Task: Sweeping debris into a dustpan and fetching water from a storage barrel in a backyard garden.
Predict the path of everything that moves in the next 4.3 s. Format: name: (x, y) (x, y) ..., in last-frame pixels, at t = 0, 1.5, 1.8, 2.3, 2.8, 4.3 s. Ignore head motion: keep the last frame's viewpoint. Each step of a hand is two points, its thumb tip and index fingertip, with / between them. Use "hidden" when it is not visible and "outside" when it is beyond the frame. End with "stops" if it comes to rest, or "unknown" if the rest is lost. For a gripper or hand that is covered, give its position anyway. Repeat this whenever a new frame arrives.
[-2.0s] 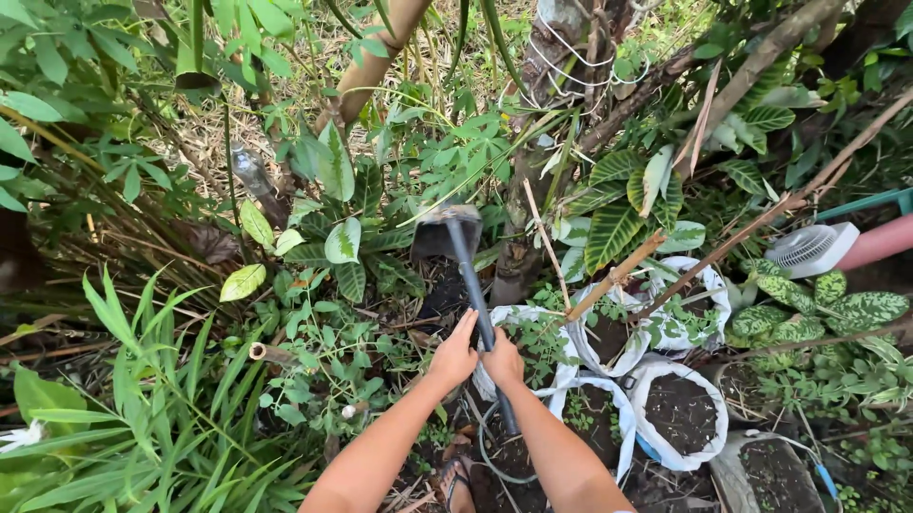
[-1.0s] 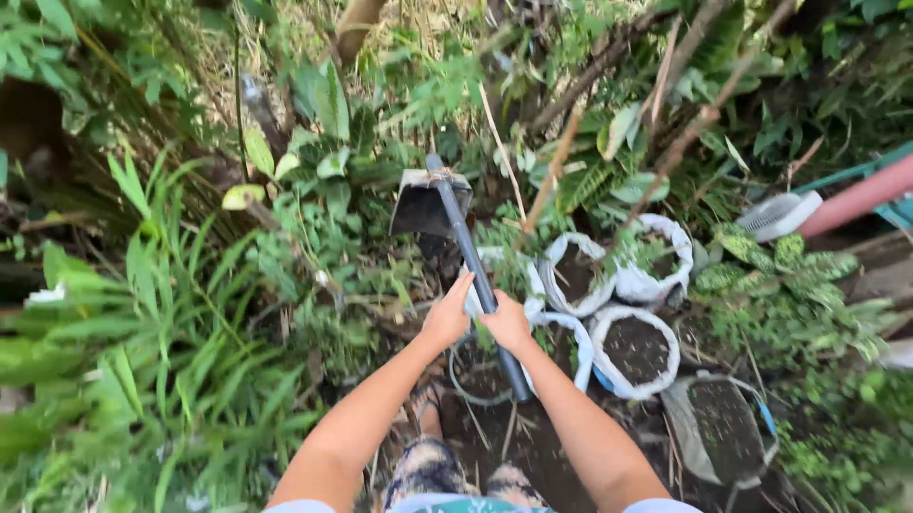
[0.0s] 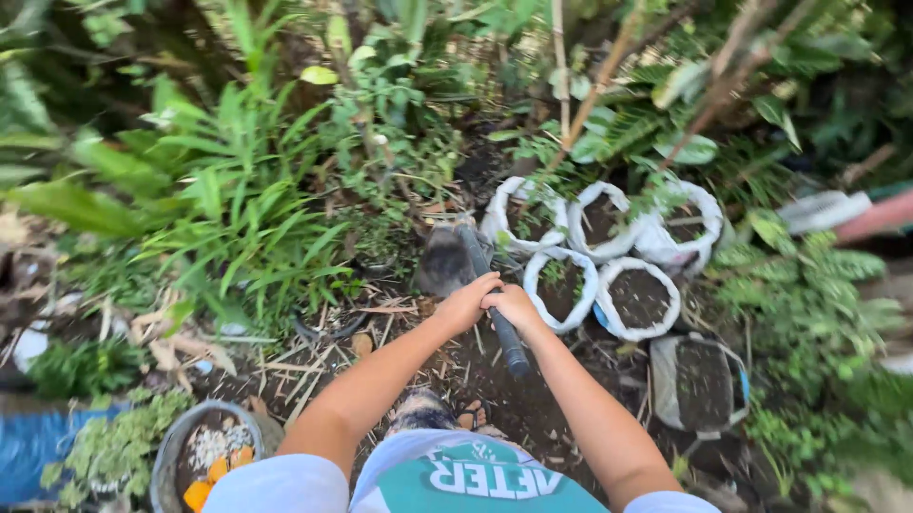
metal dustpan with dark handle: (451, 262) outside outside outside outside outside
left hand: (481, 309)/(497, 285) outside outside outside outside outside
right hand: (484, 304)/(488, 305) outside outside outside outside outside

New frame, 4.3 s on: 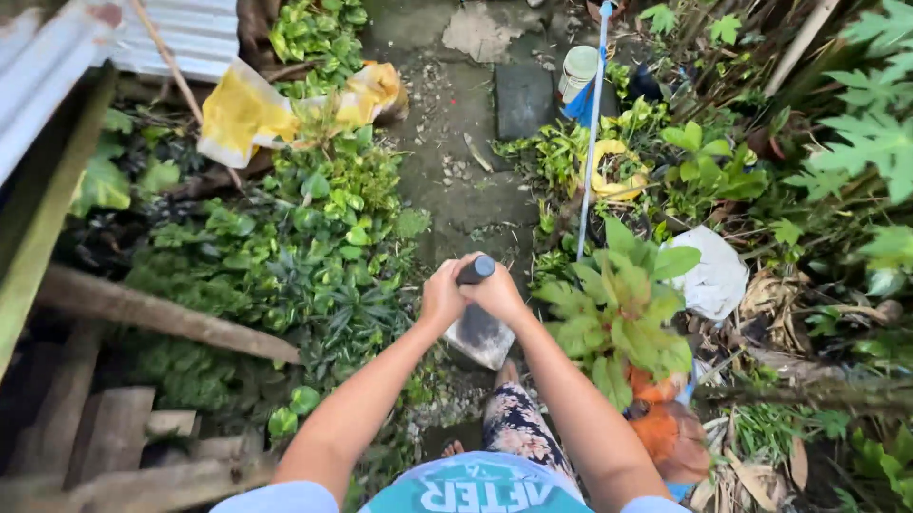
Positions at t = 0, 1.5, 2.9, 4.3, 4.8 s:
metal dustpan with dark handle: (479, 328) (507, 79) (540, 60) stops
left hand: (474, 297)/(468, 266) outside outside outside outside
right hand: (461, 289)/(458, 275) outside outside outside outside

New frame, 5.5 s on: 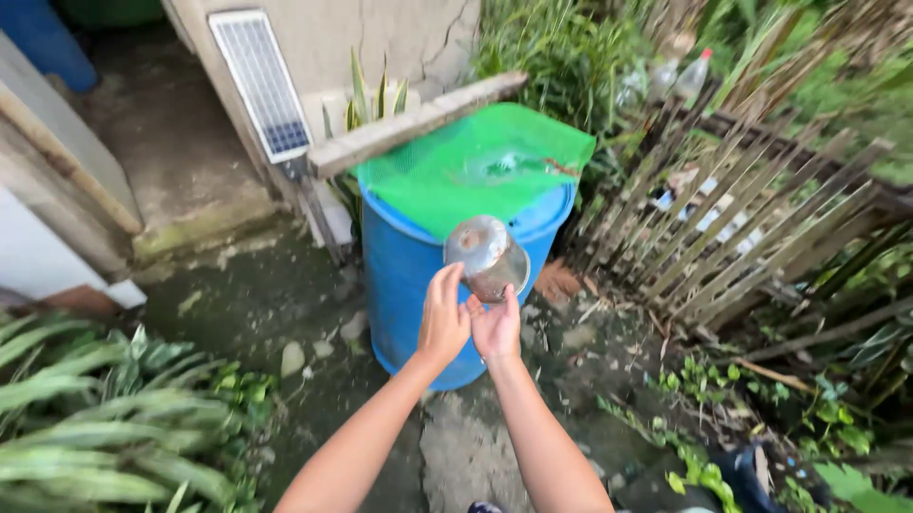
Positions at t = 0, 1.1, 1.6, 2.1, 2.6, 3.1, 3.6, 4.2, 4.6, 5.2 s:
small metal pot: (486, 258) (526, 158) (451, 196) (451, 207) (467, 175) (516, 183) (633, 441) outside outside outside
green mesh cover: (478, 165) (471, 134) (477, 141) (485, 153) (484, 160) (469, 191) (469, 191) hidden hidden hidden
left hand: (462, 303)/(458, 265) (450, 137)/(455, 110) (424, 78)/(417, 49) (417, 70)/(414, 54) (418, 67)/(418, 54) (488, 103)/(510, 79) (627, 393)/(641, 399) outside outside outside
right hand: (511, 287)/(491, 275) (554, 162)/(529, 151) (472, 174)/(473, 183) (458, 193)/(466, 195) (464, 187)/(467, 180) (500, 202)/(510, 197) (599, 458)/(612, 454) outside outside outside

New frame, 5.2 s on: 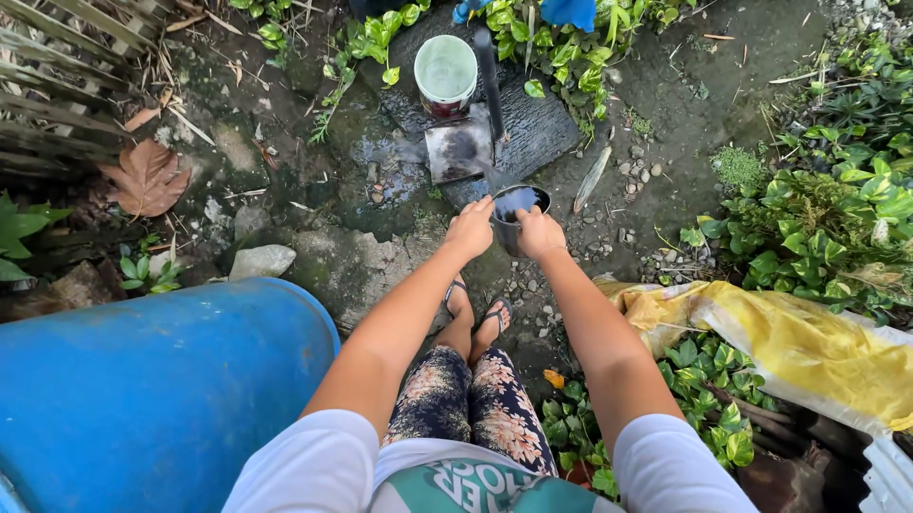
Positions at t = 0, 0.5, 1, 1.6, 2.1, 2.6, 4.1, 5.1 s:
small metal pot: (519, 214) (517, 207) (512, 215) (486, 215) (513, 202) (564, 100) outside (494, 15)
left hand: (484, 226)/(491, 205) (474, 223)/(480, 204) (471, 234)/(477, 218) (453, 234)/(458, 218) (472, 218)/(475, 197) (527, 96)/(519, 89) (476, 39)/(441, 20) (468, 215)/(467, 228)
right hand: (523, 231)/(521, 220) (512, 222)/(519, 213) (508, 226)/(513, 219) (478, 224)/(482, 216) (508, 177)/(523, 170) (592, 67)/(584, 80) outside (468, 186)/(473, 192)

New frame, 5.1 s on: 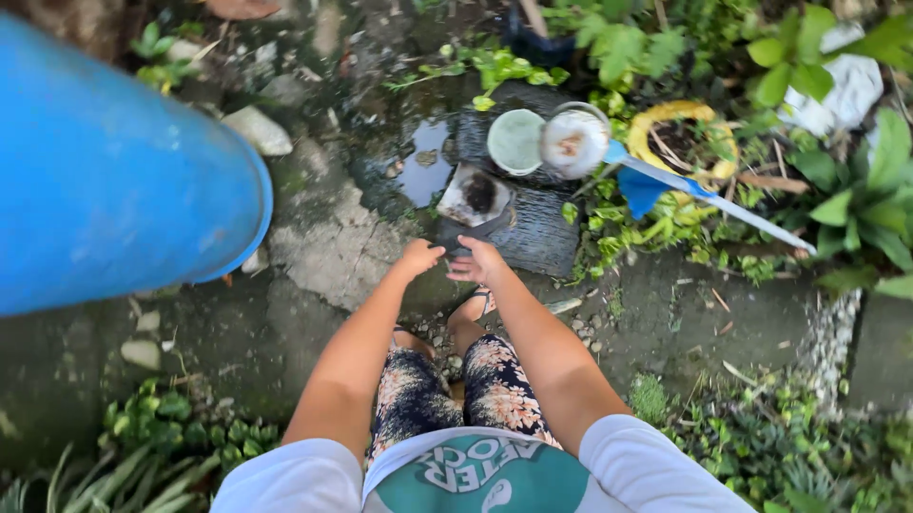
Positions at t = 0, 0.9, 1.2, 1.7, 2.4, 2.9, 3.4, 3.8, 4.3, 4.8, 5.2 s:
metal dustpan with dark handle: (474, 197) (371, 172) (305, 261) (142, 369) outside outside outside outside outside stops
left hand: (442, 253)/(433, 261) (291, 339)/(305, 336) (206, 399)/(224, 397) (73, 499)/(93, 489) outside outside outside outside outside outside outside
right hand: (459, 237)/(460, 243) (304, 300)/(318, 289) (226, 352)/(238, 357) (48, 502)/(72, 506) outside outside outside outside outside outside outside

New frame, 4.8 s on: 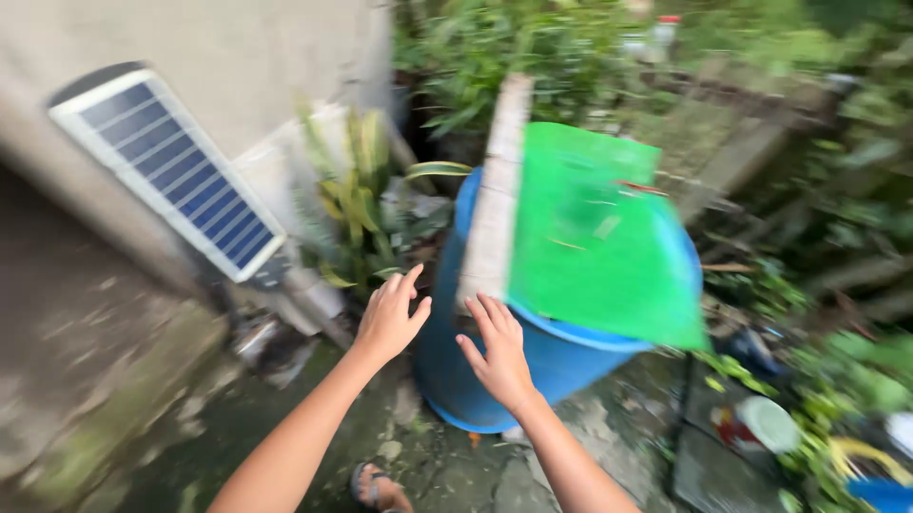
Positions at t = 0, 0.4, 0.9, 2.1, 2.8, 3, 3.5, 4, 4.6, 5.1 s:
left hand: (427, 301)/(418, 267) (634, 398)/(639, 358) outside/(869, 504) outside outside outside outside outside outside outside
right hand: (460, 339)/(469, 299) (685, 455)/(714, 422) outside outside outside outside outside outside outside outside

